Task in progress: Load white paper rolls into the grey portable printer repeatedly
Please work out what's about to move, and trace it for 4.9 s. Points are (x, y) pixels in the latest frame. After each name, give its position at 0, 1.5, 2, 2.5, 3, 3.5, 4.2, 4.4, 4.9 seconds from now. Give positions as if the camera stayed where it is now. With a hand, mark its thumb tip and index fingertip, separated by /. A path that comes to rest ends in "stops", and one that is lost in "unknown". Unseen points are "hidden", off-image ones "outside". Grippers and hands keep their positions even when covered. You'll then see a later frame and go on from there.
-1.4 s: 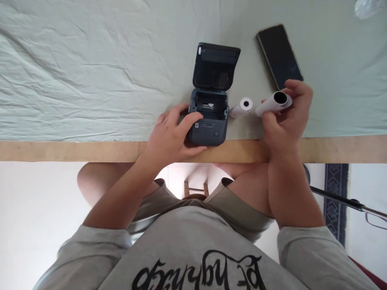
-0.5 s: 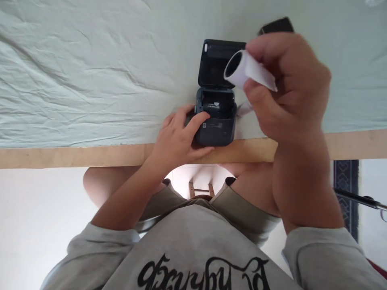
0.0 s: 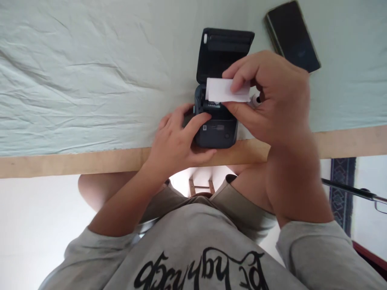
thin white paper roll with wide core: (227, 89) (212, 102) (213, 114) (217, 116) (219, 127) stops
left hand: (211, 148)/(206, 115) (208, 129)/(202, 101) (209, 127)/(201, 100) (212, 136)/(201, 100) (214, 137)/(211, 101) (214, 138)/(210, 103) (219, 147)/(209, 102) (218, 146)/(210, 102) (217, 144)/(209, 103)
right hand: (229, 99)/(233, 100) (220, 105)/(216, 110) (220, 127)/(221, 126) (252, 85)/(255, 34) (223, 105)/(225, 90) (223, 106)/(224, 86) (224, 107)/(222, 93) (224, 107)/(223, 93) (227, 107)/(224, 93)

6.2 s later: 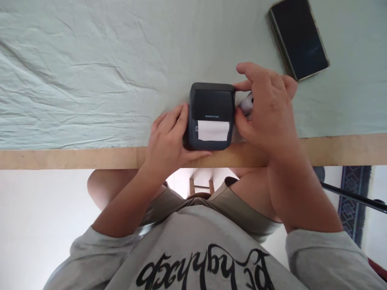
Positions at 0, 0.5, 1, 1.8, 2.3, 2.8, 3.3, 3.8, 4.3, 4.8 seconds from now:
thin white paper roll with wide core: (213, 130) (213, 130) (213, 130) (210, 111) (211, 112) (337, 72) (288, 91) (298, 89) stops
thick white paper roll with narrow core: (246, 104) (246, 104) (246, 104) (246, 104) (246, 104) (246, 104) (246, 104) (246, 104) (252, 102) (247, 84)
left hand: (215, 156)/(193, 103) (215, 155)/(194, 105) (207, 140)/(192, 104) (205, 140)/(190, 106) (209, 143)/(192, 108) (209, 143)/(192, 108) (204, 140)/(193, 107) (205, 139)/(192, 107) (206, 140)/(192, 107) (156, 111)/(153, 110)
right hand: (242, 111)/(230, 72) (244, 110)/(231, 73) (223, 113)/(219, 102) (216, 94)/(206, 94) (217, 111)/(216, 104) (360, 54)/(313, 32) (275, 101)/(282, 90) (283, 117)/(350, 54) (239, 113)/(251, 83) (225, 96)/(246, 75)

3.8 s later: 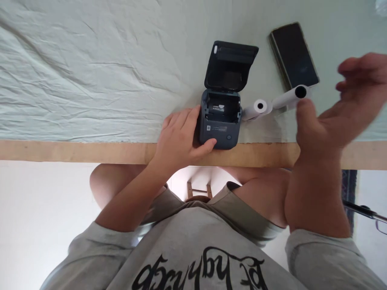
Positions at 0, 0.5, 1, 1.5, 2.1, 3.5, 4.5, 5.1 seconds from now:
thick white paper roll with narrow core: (256, 109) (257, 106) (257, 88) (262, 85) (226, 99) (221, 106) (222, 120) (222, 130)
left hand: (213, 138)/(202, 108) (214, 138)/(203, 108) (174, 107)/(170, 107) (196, 112)/(185, 136) (213, 121)/(208, 101) (217, 123)/(206, 101) (211, 128)/(205, 102) (211, 109)/(206, 108)
right hand: (284, 120)/(339, 71) (244, 116)/(256, 90) (235, 100)/(255, 82) (245, 98)/(269, 65) (230, 102)/(223, 97) (229, 110)/(230, 116) unknown

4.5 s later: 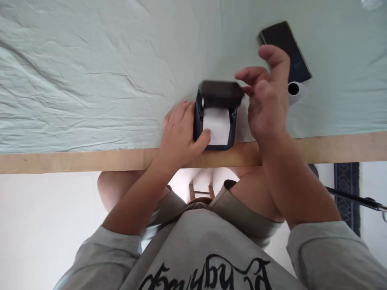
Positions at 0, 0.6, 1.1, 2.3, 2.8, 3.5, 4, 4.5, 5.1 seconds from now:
thick white paper roll with narrow core: (216, 122) (217, 132) (217, 132) (217, 132) (217, 132) (217, 132) (217, 132) (218, 115) (279, 97)
left hand: (207, 131)/(200, 105) (205, 111)/(200, 111) (203, 113)/(200, 109) (217, 155)/(199, 109) (215, 153)/(201, 109) (211, 138)/(198, 110) (209, 138)/(197, 111) (208, 137)/(197, 111) (202, 137)/(196, 110)

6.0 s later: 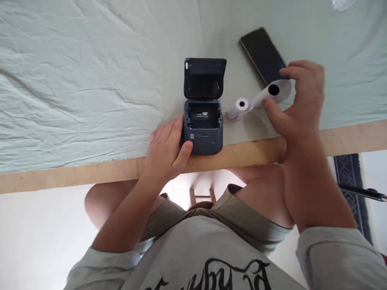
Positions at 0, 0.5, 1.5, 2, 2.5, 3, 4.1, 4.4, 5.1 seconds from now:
thin white paper roll with wide core: (270, 93) (270, 95) (205, 107) (202, 117) (198, 125) (206, 125) (207, 137) stops
left hand: (193, 142)/(187, 116) (194, 141)/(187, 115) (195, 141)/(185, 117) (194, 141)/(185, 117) (194, 134)/(188, 121) (200, 139)/(188, 120) (196, 130)/(190, 114) (198, 135)/(195, 117) (195, 133)/(196, 120)
right hand: (269, 103)/(277, 76) (258, 101)/(262, 86) (209, 114)/(196, 105) (211, 116)/(205, 121) (205, 136)/(209, 145) (233, 100)/(230, 78) (209, 116)/(227, 141) (208, 117)/(227, 139) (209, 120)/(229, 140)

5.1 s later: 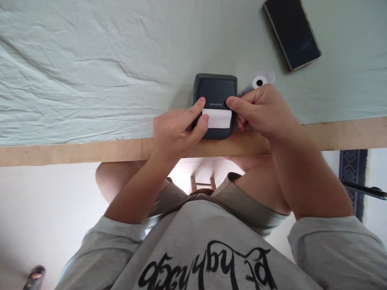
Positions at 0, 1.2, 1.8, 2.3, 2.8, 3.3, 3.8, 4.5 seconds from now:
left hand: (204, 113)/(204, 100) (204, 127)/(198, 94) (191, 101)/(181, 109) (194, 117)/(193, 101) (214, 143)/(201, 98) (215, 147)/(198, 95) (217, 146)/(197, 95) (219, 142)/(198, 97)

